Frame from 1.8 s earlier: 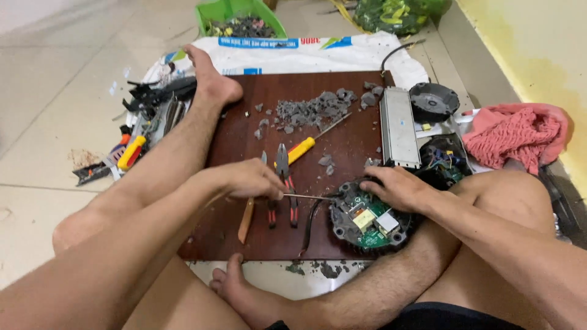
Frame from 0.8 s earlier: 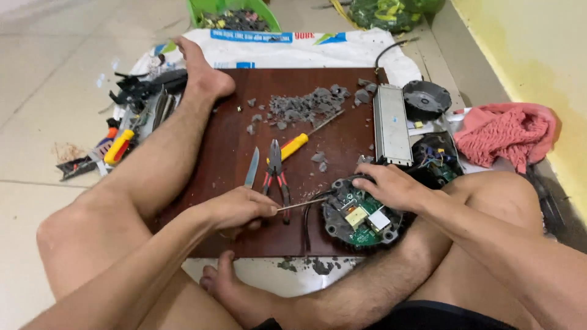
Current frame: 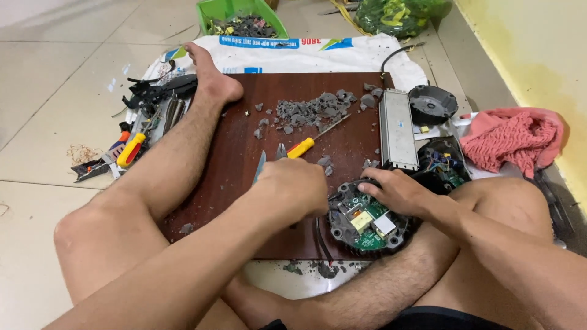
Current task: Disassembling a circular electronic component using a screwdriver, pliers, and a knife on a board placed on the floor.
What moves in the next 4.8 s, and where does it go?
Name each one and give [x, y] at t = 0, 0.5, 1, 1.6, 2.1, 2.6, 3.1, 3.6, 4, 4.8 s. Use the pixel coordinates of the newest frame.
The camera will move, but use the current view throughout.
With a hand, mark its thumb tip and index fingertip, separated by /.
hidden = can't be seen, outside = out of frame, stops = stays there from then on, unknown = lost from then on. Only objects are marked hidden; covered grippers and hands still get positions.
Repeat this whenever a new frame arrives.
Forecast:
round black housing with green circuit board: [368, 218] [365, 213] [369, 209] [368, 209] [368, 208] [368, 208] [369, 208] [377, 206] [368, 210] [362, 211]
blue-handled screwdriver: [296, 221] [303, 228] [308, 214] [318, 204] [318, 204] [318, 203] [325, 203] hidden hidden [316, 213]
left hand: [305, 204]/[299, 205] [297, 239]/[299, 242] [298, 225]/[308, 220] [296, 212]/[300, 220] [296, 210]/[299, 218] [296, 210]/[297, 218] [301, 213]/[300, 218] [356, 219]/[353, 206] [310, 204]/[310, 203] [310, 219]/[319, 217]
right hand: [359, 185]/[360, 181] [369, 182]/[367, 179] [370, 179]/[373, 175] [374, 178]/[376, 176] [374, 179]/[375, 176] [374, 178]/[375, 175] [373, 177]/[375, 176] [376, 179]/[374, 174] [369, 181]/[371, 176] [366, 180]/[368, 177]

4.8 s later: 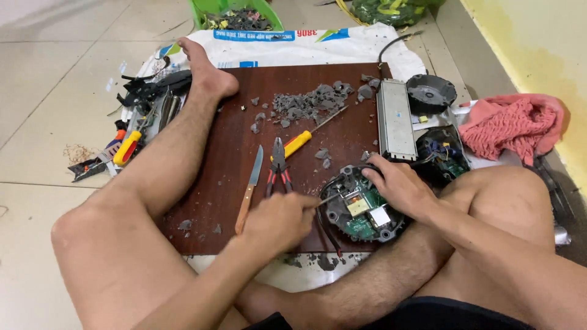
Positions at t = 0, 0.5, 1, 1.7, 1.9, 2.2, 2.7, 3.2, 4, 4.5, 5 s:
blue-handled screwdriver: [316, 206] [318, 208] [321, 210] [311, 177] [307, 174] [323, 183] [349, 197] [374, 211] [294, 192] [294, 192] [309, 186]
left hand: [310, 213]/[319, 210] [324, 188]/[316, 188] [307, 220]/[320, 219] [288, 184]/[287, 183] [283, 180]/[282, 177] [295, 170]/[296, 178] [311, 168]/[311, 176] [363, 206]/[355, 195] [285, 195]/[290, 194] [284, 191]/[289, 193] [293, 188]/[284, 177]
right hand: [366, 172]/[368, 169] [368, 173]/[368, 167] [369, 169]/[370, 166] [363, 173]/[365, 168] [362, 171]/[365, 168] [362, 173]/[364, 168] [359, 172]/[360, 179] [354, 174]/[358, 183] [364, 171]/[362, 172] stops

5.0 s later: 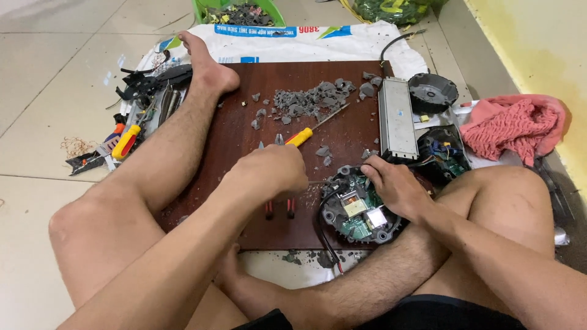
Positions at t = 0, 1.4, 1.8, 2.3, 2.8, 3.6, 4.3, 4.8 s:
blue-handled screwdriver: [309, 183] [305, 204] [314, 197] [298, 198] [315, 194] [327, 193] [323, 200] [314, 191]
left hand: [293, 185]/[285, 174] [290, 208]/[296, 215] [298, 208]/[303, 213] [284, 199]/[294, 206] [306, 201]/[305, 206] [318, 193]/[326, 194] [312, 205]/[319, 213] [303, 192]/[312, 196]
right hand: [365, 166]/[363, 170] [339, 188]/[357, 195] [352, 180]/[365, 196] [350, 185]/[357, 196] [358, 180]/[364, 194] [359, 176]/[370, 188] [374, 171]/[376, 189] [394, 144]/[417, 130]

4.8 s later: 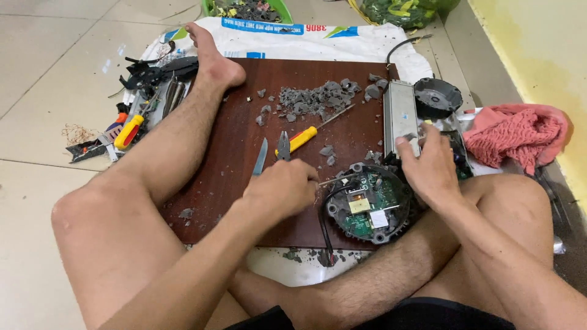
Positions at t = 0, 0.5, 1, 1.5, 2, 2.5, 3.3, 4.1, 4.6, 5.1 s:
blue-handled screwdriver: [317, 184] [319, 182] [319, 182] [312, 187] [301, 197] hidden hidden [314, 183] [307, 181] [303, 194]
small gray potting chunk: hidden hidden hidden hidden [367, 134] [346, 62] stops
left hand: [307, 185]/[315, 189] [307, 190]/[314, 189] [305, 186]/[309, 188] [298, 190]/[305, 199] [289, 202]/[300, 204] [310, 201]/[312, 205] [336, 181]/[335, 184] [295, 190]/[295, 191] [287, 183]/[291, 184] [298, 201]/[305, 199]
right hand: [399, 141]/[422, 127] [367, 185]/[351, 174] [362, 180]/[354, 172] [368, 153]/[359, 166] [367, 125]/[362, 126] [352, 171]/[373, 168] [368, 167]/[365, 172] stops

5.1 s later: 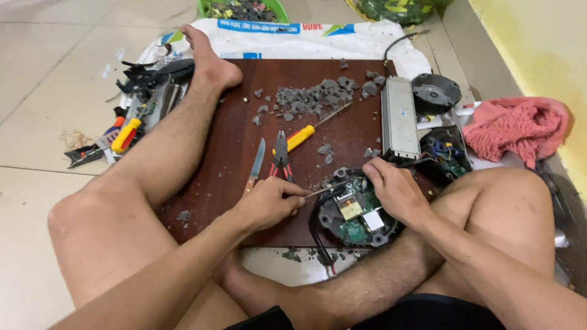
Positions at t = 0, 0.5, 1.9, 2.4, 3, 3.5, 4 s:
round black housing with green circuit board: [359, 206] [356, 205] [367, 195] [365, 191] [360, 192] [362, 194] [365, 193]
blue-handled screwdriver: [305, 196] [319, 184] hidden hidden hidden hidden hidden
left hand: [299, 204]/[306, 201] [307, 187]/[310, 190] [327, 195]/[333, 202] [334, 196]/[336, 186] [292, 195]/[295, 200] [293, 193]/[302, 199] [313, 198]/[305, 203]
right hand: [367, 167]/[364, 174] [367, 168]/[365, 177] [380, 164]/[379, 171] [384, 160]/[379, 167] [383, 159]/[378, 162] [374, 158]/[373, 163] [374, 157]/[371, 157]

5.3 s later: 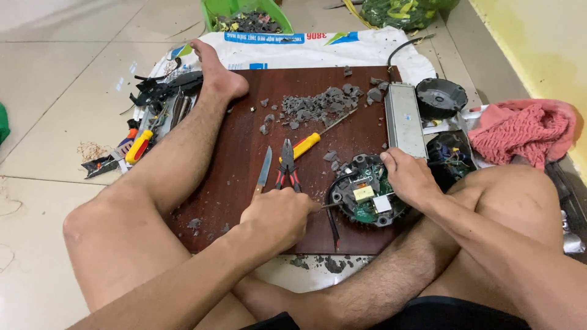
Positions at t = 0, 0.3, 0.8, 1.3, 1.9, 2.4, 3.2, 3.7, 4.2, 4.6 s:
round black housing with green circuit board: [369, 190] [369, 189] [368, 191] [366, 195] [366, 195] [366, 195] [362, 202] [365, 200] [374, 194] [374, 203]
blue-handled screwdriver: [321, 207] [317, 211] [315, 220] [317, 198] [286, 202] [294, 200] hidden hidden [316, 214] hidden
flat gray potting chunk: hidden hidden [347, 187] [358, 166] [383, 140] [290, 82] [307, 37] stops
left hand: [296, 218]/[304, 222] [294, 220]/[311, 224] [298, 239]/[312, 224] [299, 216]/[317, 201] [277, 211]/[291, 200] [281, 205]/[300, 206] [307, 196]/[303, 196] [317, 190]/[320, 211] [299, 231]/[312, 227] [324, 187]/[331, 194]
right hand: [385, 154]/[383, 159] [385, 155]/[382, 161] [387, 157]/[389, 170] [383, 164]/[375, 142] [369, 140]/[380, 145] [366, 153]/[389, 149] [358, 176]/[360, 163] [361, 171]/[360, 159] [385, 172]/[387, 169] [370, 178]/[378, 168]

